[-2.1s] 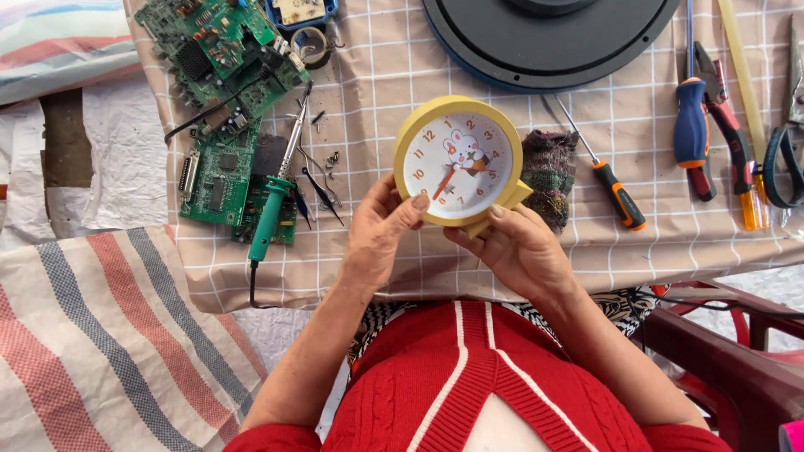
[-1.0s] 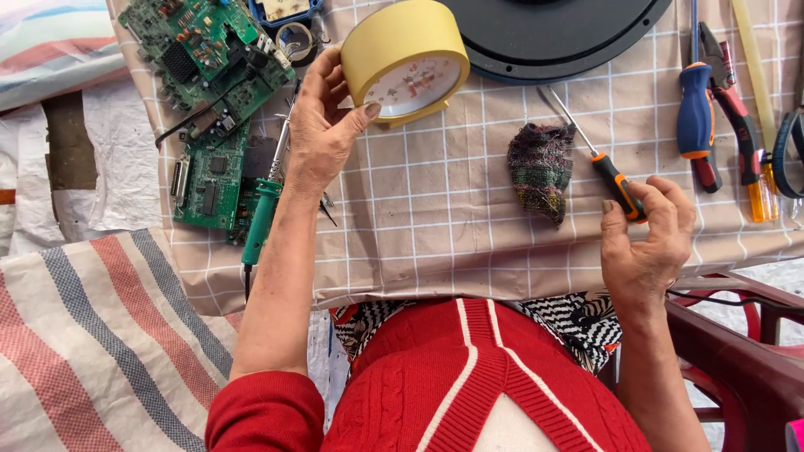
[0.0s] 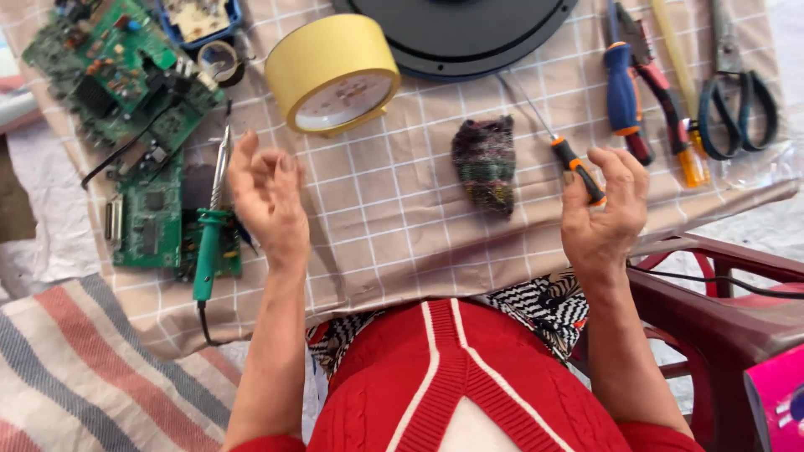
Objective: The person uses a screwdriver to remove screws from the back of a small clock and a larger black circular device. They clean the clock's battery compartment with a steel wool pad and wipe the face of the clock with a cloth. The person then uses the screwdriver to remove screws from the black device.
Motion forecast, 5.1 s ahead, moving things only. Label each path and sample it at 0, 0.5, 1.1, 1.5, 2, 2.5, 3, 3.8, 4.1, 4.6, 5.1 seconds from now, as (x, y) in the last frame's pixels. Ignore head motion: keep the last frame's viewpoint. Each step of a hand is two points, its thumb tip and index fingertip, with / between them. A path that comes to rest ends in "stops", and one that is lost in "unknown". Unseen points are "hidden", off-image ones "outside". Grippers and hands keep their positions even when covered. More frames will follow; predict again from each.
yellow alarm clock: (333, 75) (333, 75) (333, 75) (333, 75) (333, 75) (333, 75) (333, 75) (280, 11) outside outside outside
orange and black screwdriver: (568, 156) (568, 156) (568, 156) (566, 161) (666, 176) (588, 42) outside outside outside outside outside
large black circular device: (459, 10) (459, 10) (459, 10) (459, 10) (459, 10) (459, 10) (459, 10) (459, 10) (459, 10) outside outside
blue-handled screwdriver: (619, 75) (625, 75) (614, 96) stops
left hand: (283, 160)/(250, 134) (369, 224)/(362, 207) (369, 222)/(365, 208) (372, 224)/(367, 210) (370, 222)/(368, 209) (367, 227)/(362, 213) (332, 178)/(250, 137) (232, 14)/(263, 44) outside/(237, 7) (364, 43)/(362, 55) (365, 32)/(361, 56)
right hand: (575, 171)/(593, 149) (609, 114)/(639, 82) (699, 140)/(717, 132) (568, 186)/(595, 156) (690, 193)/(731, 186) (554, 42)/(567, 33) outside outside outside outside outside

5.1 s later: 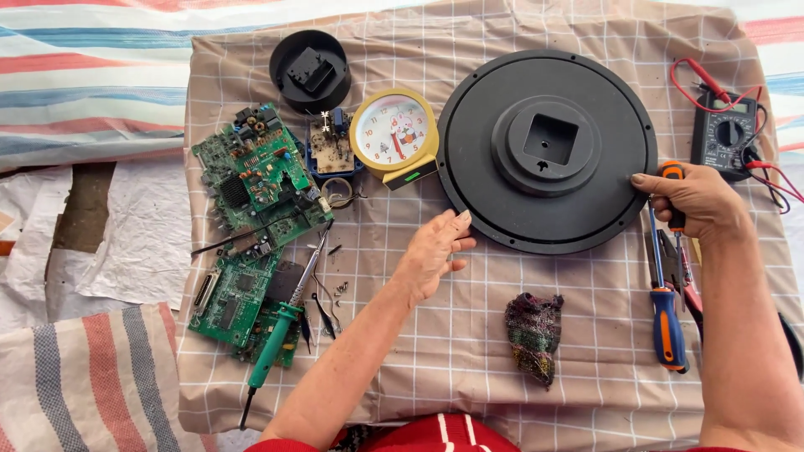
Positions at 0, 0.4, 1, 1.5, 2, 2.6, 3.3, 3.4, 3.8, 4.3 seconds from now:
orange and black screwdriver: (676, 205) (688, 204) (713, 238) (744, 353) (572, 311) (605, 408) (637, 352) (637, 352) (639, 356) (625, 349)
large black circular device: (546, 149) (553, 141) (576, 167) (567, 251) (372, 276) (468, 339) (499, 280) (498, 280) stops
dark striped knitted cloth: (534, 335) (534, 335) (534, 335) (549, 316) (562, 297) (690, 294) stops
left hand: (467, 214)/(450, 214) (464, 220)/(450, 214) (473, 206)/(480, 216) (439, 325)/(452, 314) (298, 422)/(302, 364) (382, 419)/(394, 391) (432, 352)/(431, 327) (426, 357)/(423, 334) (376, 283)/(368, 265) (394, 271)/(375, 246)
right hand: (631, 180)/(658, 178) (649, 172)/(675, 174) (683, 200)/(708, 215) (790, 329)/(715, 319) (590, 335)/(581, 304) (579, 385)/(589, 386) (624, 315)/(625, 305) (608, 319)/(624, 301) (598, 323)/(605, 306) (592, 319)/(605, 300)

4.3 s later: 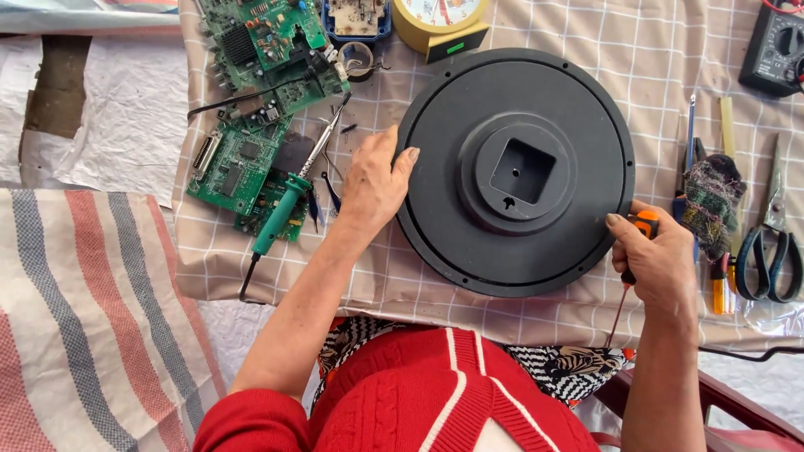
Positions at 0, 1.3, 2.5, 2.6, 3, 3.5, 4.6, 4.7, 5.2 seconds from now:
orange and black screwdriver: (634, 255) (641, 249) (632, 245) (646, 243) (573, 179) (558, 186) (633, 280) (627, 275) (635, 279)
large black circular device: (515, 172) (519, 177) (515, 185) (517, 181) (518, 178) (512, 181) (517, 185) (517, 186) (512, 206)
left hand: (414, 150)/(392, 127) (432, 122)/(414, 99) (456, 131)/(423, 80) (436, 143)/(399, 101) (438, 226)/(397, 174) (426, 148)/(402, 116) (427, 138)/(407, 118) (429, 140)/(405, 120) (442, 156)/(427, 161)
right hand: (612, 217)/(627, 203) (609, 215)/(629, 202) (601, 217)/(637, 193) (605, 220)/(640, 198) (525, 168)/(543, 119) (518, 171)/(527, 125) (610, 237)/(627, 229) (603, 229)/(616, 226) (608, 236)/(621, 227)

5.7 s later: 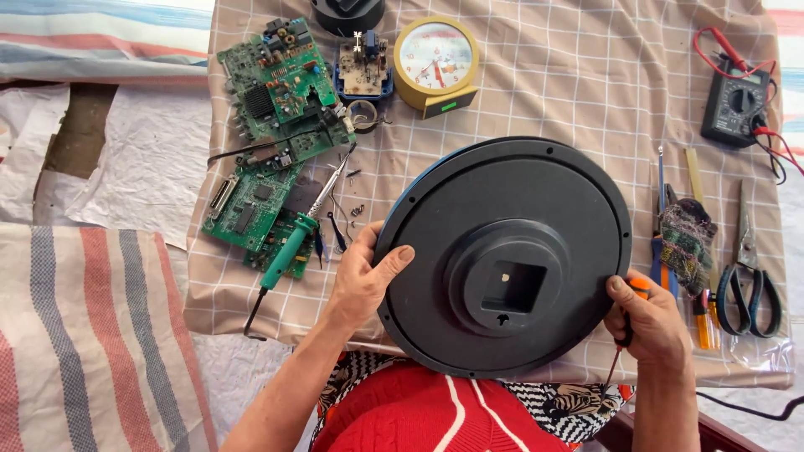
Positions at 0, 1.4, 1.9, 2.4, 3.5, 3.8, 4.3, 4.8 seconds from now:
orange and black screwdriver: (628, 321) (640, 267) (635, 264) (628, 253) (740, 221) (715, 186) (703, 177) (691, 177)
large black circular device: (504, 260) (510, 220) stops
left hand: (409, 250)/(404, 229) (535, 225)/(530, 170) stops
right hand: (612, 280)/(615, 290) (601, 226)/(616, 249) (595, 229)/(607, 249) (596, 233)/(610, 255) outside (769, 166)/(778, 169) (743, 153)/(758, 145) (722, 156)/(713, 157)

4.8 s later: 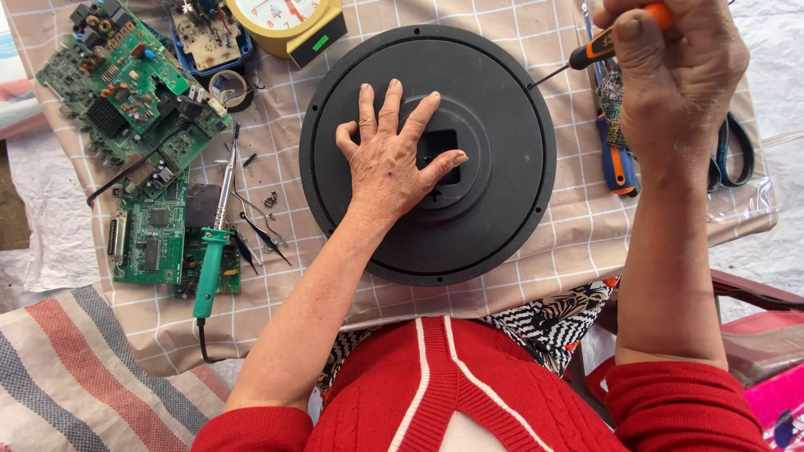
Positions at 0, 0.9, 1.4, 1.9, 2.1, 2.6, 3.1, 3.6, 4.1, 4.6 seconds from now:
orange and black screwdriver: (597, 48) (605, 31) (610, 29) (617, 39) (613, 35) (582, 47) (610, 37) (597, 36) (595, 43) (604, 39)
left hand: (462, 157)/(436, 99) (461, 154)/(436, 99) (459, 154)/(433, 98) (459, 145)/(437, 101) (451, 136)/(454, 91) (468, 145)/(449, 95) stops
right hand: (625, 7)/(618, 10) (658, 18)/outside outside outside outside (579, 22)/outside outside outside outside/(603, 11) (620, 18)/(644, 3)

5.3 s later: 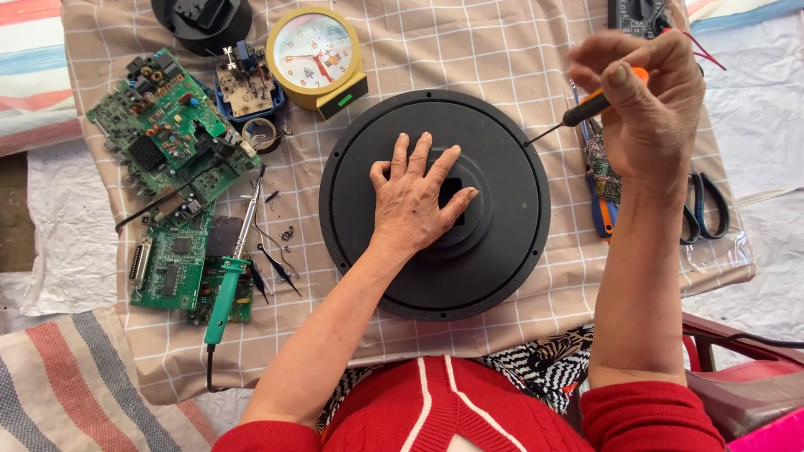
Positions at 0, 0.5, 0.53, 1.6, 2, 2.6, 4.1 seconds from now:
orange and black screwdriver: (590, 105) (590, 98) (589, 99) (593, 93) (597, 108) (504, 40) (535, 115)
right hand: (610, 65)/(630, 69) (635, 46)/(613, 51) (633, 51)/(614, 47) (667, 39)/(609, 43) (619, 54)/(636, 65) outside/(527, 5) (563, 93)/(569, 105)

